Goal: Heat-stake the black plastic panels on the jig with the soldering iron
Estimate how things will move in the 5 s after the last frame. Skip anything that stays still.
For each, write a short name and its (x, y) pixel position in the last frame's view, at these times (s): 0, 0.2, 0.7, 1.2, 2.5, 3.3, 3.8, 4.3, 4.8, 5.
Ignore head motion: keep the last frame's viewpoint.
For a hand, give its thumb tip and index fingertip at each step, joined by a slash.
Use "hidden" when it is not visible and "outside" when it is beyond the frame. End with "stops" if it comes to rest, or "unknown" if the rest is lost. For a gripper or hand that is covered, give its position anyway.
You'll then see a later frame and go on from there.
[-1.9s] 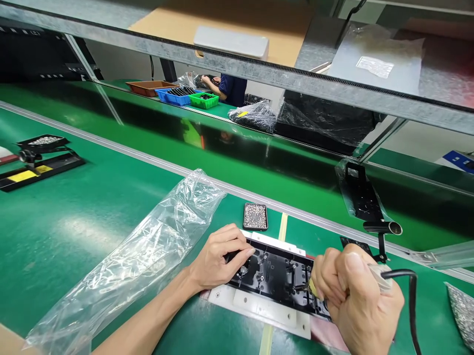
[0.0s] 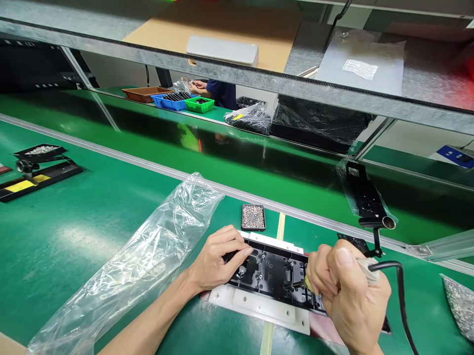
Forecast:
right hand: (334, 245)/(342, 286) (335, 245)/(344, 287) (344, 250)/(337, 282) (340, 257)/(332, 288) (341, 250)/(332, 281) (341, 247)/(341, 287) stops

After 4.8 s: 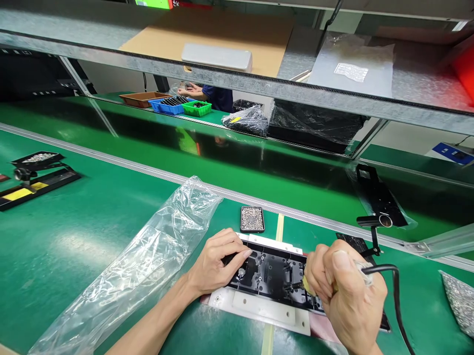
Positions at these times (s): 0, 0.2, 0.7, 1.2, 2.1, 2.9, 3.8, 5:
left hand: (247, 252)/(251, 257) (247, 251)/(251, 257) (248, 251)/(251, 257) (247, 250)/(250, 255) (247, 252)/(250, 257) (247, 251)/(251, 257) (325, 265)/(327, 232) (377, 275)/(362, 262)

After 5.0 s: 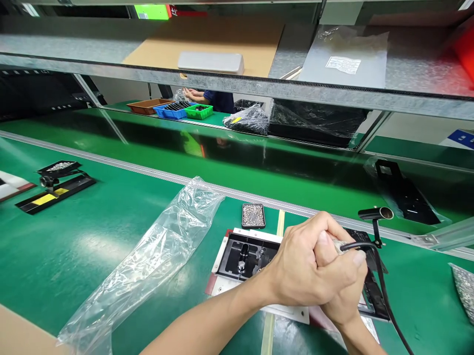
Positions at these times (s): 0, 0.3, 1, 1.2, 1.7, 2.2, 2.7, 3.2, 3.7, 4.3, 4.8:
left hand: (362, 260)/(348, 249) (362, 262)/(346, 251) (360, 259)/(340, 247) (360, 262)/(341, 250) (359, 259)/(339, 248) (362, 262)/(340, 248) (363, 265)/(340, 251) (360, 263)/(340, 251) stops

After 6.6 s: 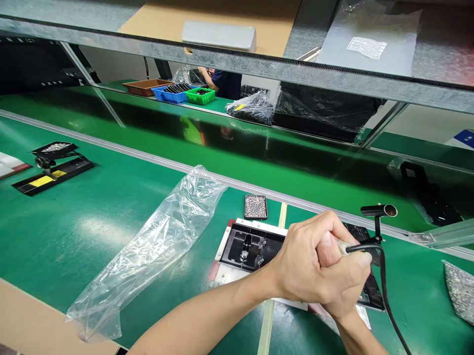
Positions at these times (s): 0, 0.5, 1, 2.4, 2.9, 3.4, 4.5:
yellow-handled soldering iron: (330, 256) (330, 257) (332, 255) (319, 262) stops
left hand: (374, 266)/(346, 250) (373, 267)/(346, 250) (374, 262)/(348, 248) (258, 247)/(258, 239) stops
right hand: (321, 231)/(320, 262) (322, 233)/(319, 264) (321, 234)/(319, 256) (314, 235)/(334, 268) stops

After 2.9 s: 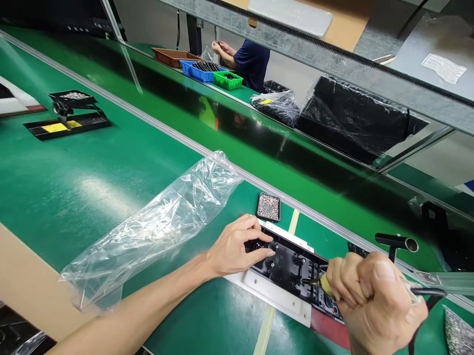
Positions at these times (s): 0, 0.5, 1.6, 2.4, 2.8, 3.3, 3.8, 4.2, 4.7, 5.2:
yellow-handled soldering iron: (357, 288) (359, 286) (356, 288) (359, 287) (406, 295) (413, 271) (377, 263) (367, 261) (361, 258) (358, 256)
right hand: (368, 257)/(371, 296) (372, 256)/(370, 295) (369, 258)/(372, 299) (364, 268)/(371, 302) (449, 263)/(450, 311) (469, 241)/(464, 272) (419, 233)/(408, 266) (399, 234)/(397, 270) (385, 232)/(383, 267) (379, 228)/(372, 263)

